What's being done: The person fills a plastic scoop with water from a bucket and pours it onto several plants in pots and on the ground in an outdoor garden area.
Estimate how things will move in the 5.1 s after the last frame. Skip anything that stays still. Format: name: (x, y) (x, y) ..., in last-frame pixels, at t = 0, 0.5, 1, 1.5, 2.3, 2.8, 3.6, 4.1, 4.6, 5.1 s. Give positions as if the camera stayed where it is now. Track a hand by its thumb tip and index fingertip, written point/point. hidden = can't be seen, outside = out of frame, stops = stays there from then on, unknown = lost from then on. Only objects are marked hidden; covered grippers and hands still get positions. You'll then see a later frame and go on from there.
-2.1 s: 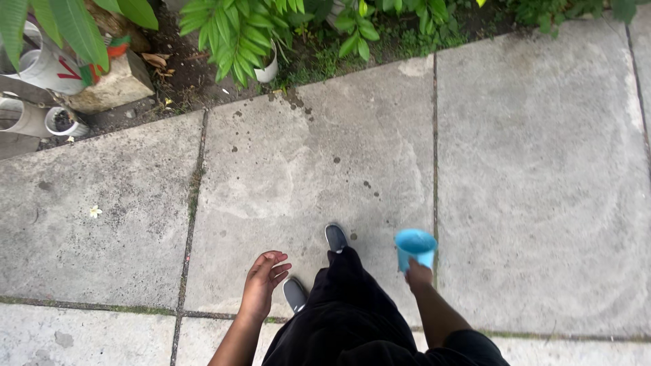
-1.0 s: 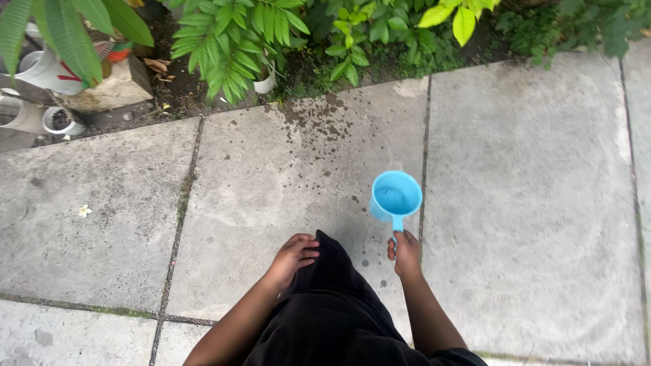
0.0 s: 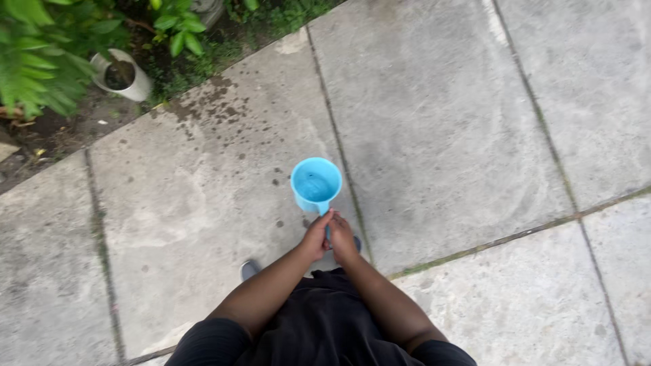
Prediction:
light blue plastic scoop: (316, 186) (414, 170) (447, 160) (362, 14) outside (453, 57) outside outside (445, 68) outside
left hand: (329, 213)/(337, 217) (414, 195)/(416, 208) (444, 181)/(445, 192) (366, 18)/(375, 22) (436, 19)/(442, 22) (455, 45)/(460, 46) outside (478, 15)/(481, 23) (448, 52)/(453, 53) outside
right hand: (330, 218)/(322, 217) (422, 203)/(413, 202) (455, 180)/(446, 185) (365, 25)/(361, 32) (444, 16)/(437, 22) (448, 52)/(442, 59) outside (484, 18)/(479, 23) (445, 54)/(439, 58) outside

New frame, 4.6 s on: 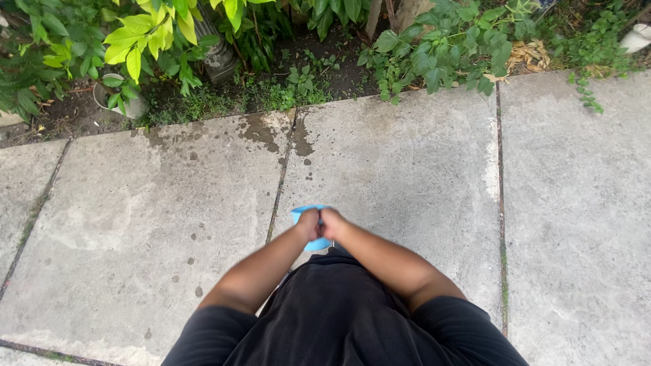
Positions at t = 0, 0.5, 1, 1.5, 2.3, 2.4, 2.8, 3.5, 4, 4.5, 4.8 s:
light blue plastic scoop: (310, 222) (366, 103) (351, 189) (282, 192) (128, 341) outside outside outside outside outside outside
left hand: (321, 207)/(328, 210) (388, 117)/(379, 121) (344, 202)/(343, 200) (273, 233)/(276, 232) (178, 328)/(185, 310) (167, 359)/(164, 342) outside outside outside outside outside
right hand: (314, 208)/(307, 210) (388, 117)/(380, 114) (351, 199)/(349, 202) (298, 213)/(299, 211) (186, 322)/(188, 321) (165, 353)/(169, 351) outside outside outside outside outside

